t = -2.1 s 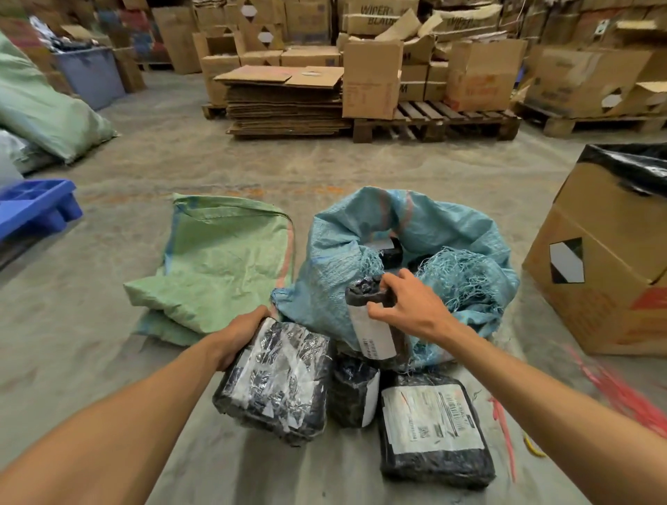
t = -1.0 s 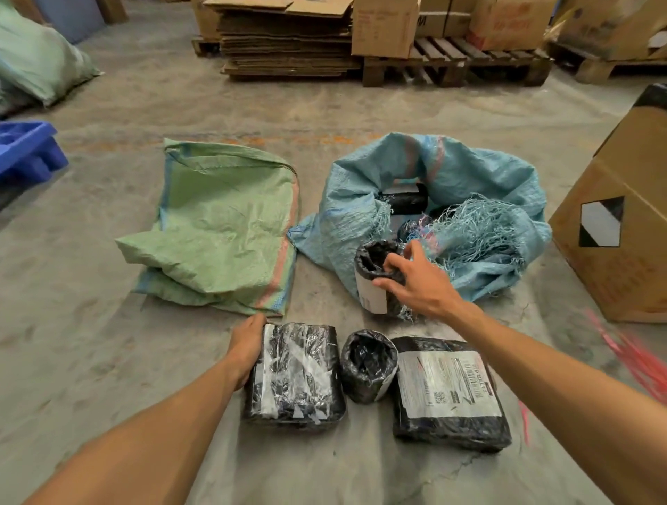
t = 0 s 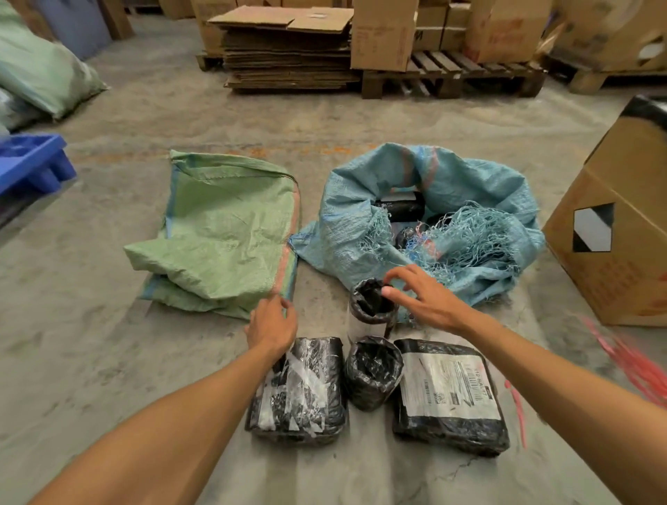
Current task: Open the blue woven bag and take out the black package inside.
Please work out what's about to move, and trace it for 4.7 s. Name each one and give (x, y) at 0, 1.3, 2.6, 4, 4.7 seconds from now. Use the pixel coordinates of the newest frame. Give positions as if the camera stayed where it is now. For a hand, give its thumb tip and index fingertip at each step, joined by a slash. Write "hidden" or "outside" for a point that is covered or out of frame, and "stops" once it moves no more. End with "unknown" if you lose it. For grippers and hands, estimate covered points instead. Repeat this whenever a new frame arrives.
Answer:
round black wrapped package: hidden (415, 241) (462, 374) hidden hidden
small black cylindrical package: hidden (430, 245) (460, 314) (470, 325) (470, 325)
large black roll package with barcode label: (399, 206) (399, 206) (399, 206) (404, 217) (438, 178)
shiny round black package: hidden (445, 221) (445, 221) (449, 235) (448, 219)
left hand: (293, 305)/(292, 308) (396, 246)/(417, 238) (465, 354)/(453, 344) (391, 227)/(400, 201) (443, 196)/(434, 153)
right hand: (382, 290)/(383, 285) (438, 246)/(437, 226) (470, 340)/(478, 318) (456, 248)/(444, 225) (440, 216)/(458, 189)

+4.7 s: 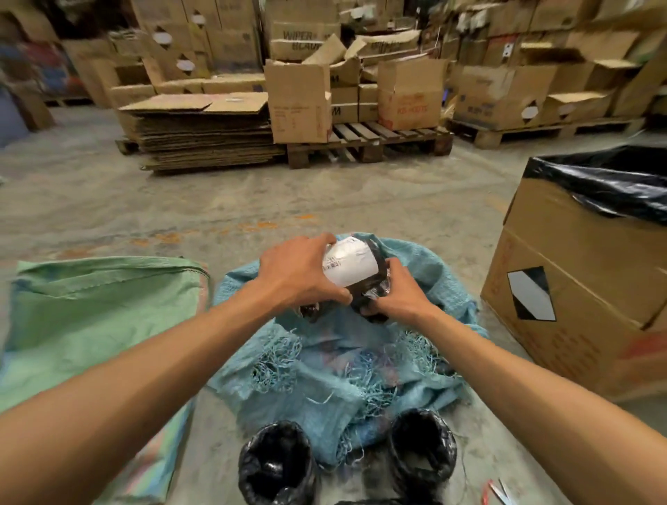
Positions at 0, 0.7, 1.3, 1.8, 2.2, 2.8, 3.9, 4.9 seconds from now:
large black roll package with barcode label: (344, 271) (278, 432) (281, 452) (288, 430) stops
shiny round black package: (375, 305) (372, 483) outside outside hidden hidden hidden hidden
short black roll with wide white label: hidden hidden hidden hidden hidden hidden (302, 328) (349, 317)
blue woven bag: (344, 349) (344, 349) (344, 349) (344, 349) (346, 330) (346, 331) (351, 337) (351, 331)
left hand: (351, 295)/(336, 240) (294, 463)/(280, 372) (308, 474)/(288, 377) (318, 335)/(319, 333) (309, 364)/(293, 358) (286, 339)/(275, 338) (293, 318)/(304, 315) (291, 327)/(280, 318)
right hand: (360, 309)/(377, 273) outside/(346, 435) outside/(349, 471) (387, 328)/(373, 321) (401, 348)/(407, 322) (378, 347)/(364, 350) (311, 348)/(330, 341) (346, 335)/(370, 310)

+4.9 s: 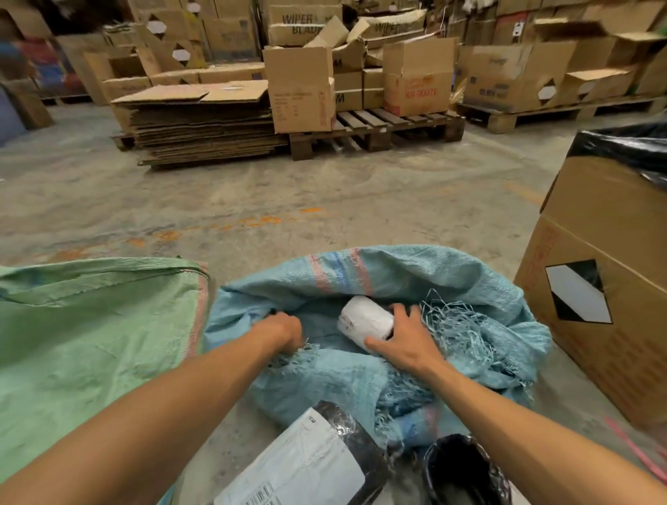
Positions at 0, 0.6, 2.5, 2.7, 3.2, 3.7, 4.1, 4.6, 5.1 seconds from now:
short black roll with wide white label: (366, 322) (362, 335) (363, 334) (362, 335) (346, 267) (349, 263) (394, 234) outside outside
short black roll with white label: hidden hidden (424, 305) (416, 307) (394, 312) (421, 247) (501, 238) outside outside
left hand: (301, 334)/(288, 323) (332, 339)/(326, 313) (331, 340)/(334, 335) (333, 327)/(336, 319) (322, 257)/(318, 252) (327, 235)/(326, 252) (371, 191)/(366, 209) outside outside
right hand: (364, 343)/(389, 313) (368, 357)/(378, 334) (432, 300)/(429, 294) (423, 306)/(416, 290) (416, 303)/(374, 283) (412, 277)/(434, 221) (477, 262)/(527, 214) outside outside

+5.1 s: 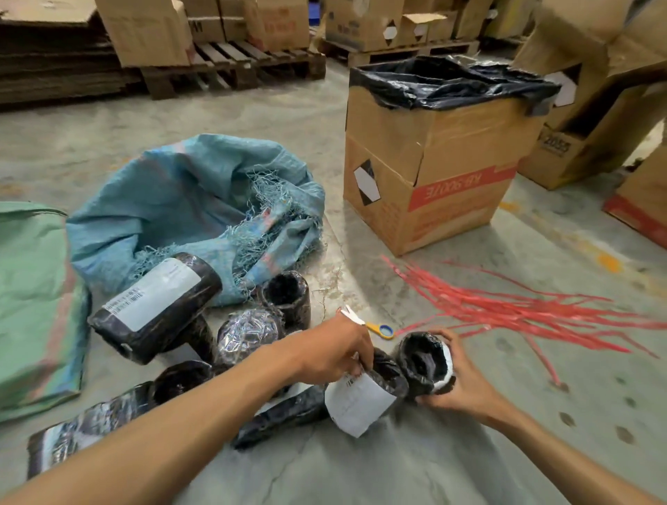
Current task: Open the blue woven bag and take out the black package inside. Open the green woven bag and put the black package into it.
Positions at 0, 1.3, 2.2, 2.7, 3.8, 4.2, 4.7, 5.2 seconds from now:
short black roll with wide white label: (365, 393) (375, 435) hidden hidden hidden hidden hidden hidden
short black roll with white label: (422, 363) (391, 347) (391, 347) hidden hidden hidden hidden hidden
green woven bag: (40, 307) (40, 307) (40, 307) (40, 307) outside (14, 359) (2, 384) outside
left hand: (351, 367)/(364, 367) (321, 373)/(355, 380) outside/(1, 262) outside outside outside outside outside
right hand: (418, 399)/(428, 335) (442, 338)/(392, 305) (70, 236)/(58, 202) (13, 397)/outside outside outside outside outside

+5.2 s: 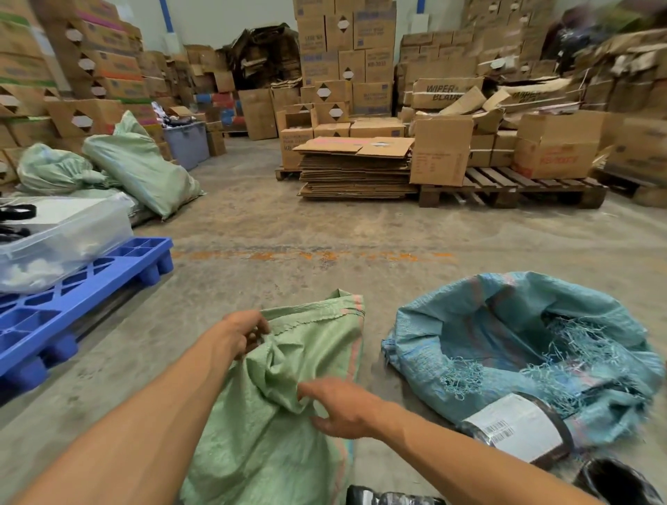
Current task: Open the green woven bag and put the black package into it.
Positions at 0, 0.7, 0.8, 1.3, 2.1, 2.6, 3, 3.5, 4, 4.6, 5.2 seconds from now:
green woven bag: (281, 401) (273, 413) (278, 411) (295, 400) (305, 369) (350, 315) (330, 315) (334, 288) (293, 296) (266, 312) (274, 320)
left hand: (267, 336)/(266, 334) (293, 365)/(296, 348) (287, 375)/(276, 359) (294, 308)/(275, 295) (312, 309)/(290, 272) (253, 332)/(263, 322) (268, 207)/(263, 204) (249, 238)/(252, 231) (218, 195)/(211, 191) (146, 113)/(125, 202) (207, 183)/(200, 161)
right hand: (317, 415)/(302, 395) (360, 335)/(351, 325) (365, 323)/(351, 315) (351, 308)/(350, 306) (369, 272)/(354, 265) (364, 192)/(359, 180) (309, 291)/(335, 254) (341, 160)/(330, 153) (264, 271)/(267, 247) (317, 231)/(311, 218) (258, 199)/(263, 164)

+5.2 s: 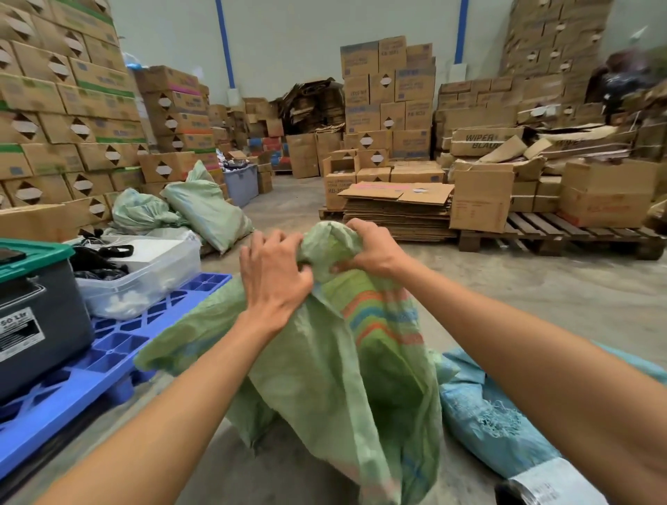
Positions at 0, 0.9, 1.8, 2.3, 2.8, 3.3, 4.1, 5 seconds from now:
green woven bag: (323, 359) (308, 405) (285, 411) (326, 391) (331, 383) (329, 390) (320, 367) (338, 371)
left hand: (305, 262)/(299, 245) (235, 375)/(250, 327) (194, 326)/(209, 329) (225, 316)/(218, 299) (209, 319)/(209, 323) (225, 364)/(231, 371) (162, 351)/(173, 348) (211, 326)/(225, 313)
right hand: (336, 270)/(341, 243) (356, 330)/(358, 308) (398, 333)/(406, 333) (387, 309)/(399, 274) (411, 312)/(400, 315) (438, 303)/(438, 292) (453, 328)/(444, 313) (475, 324)/(466, 334)

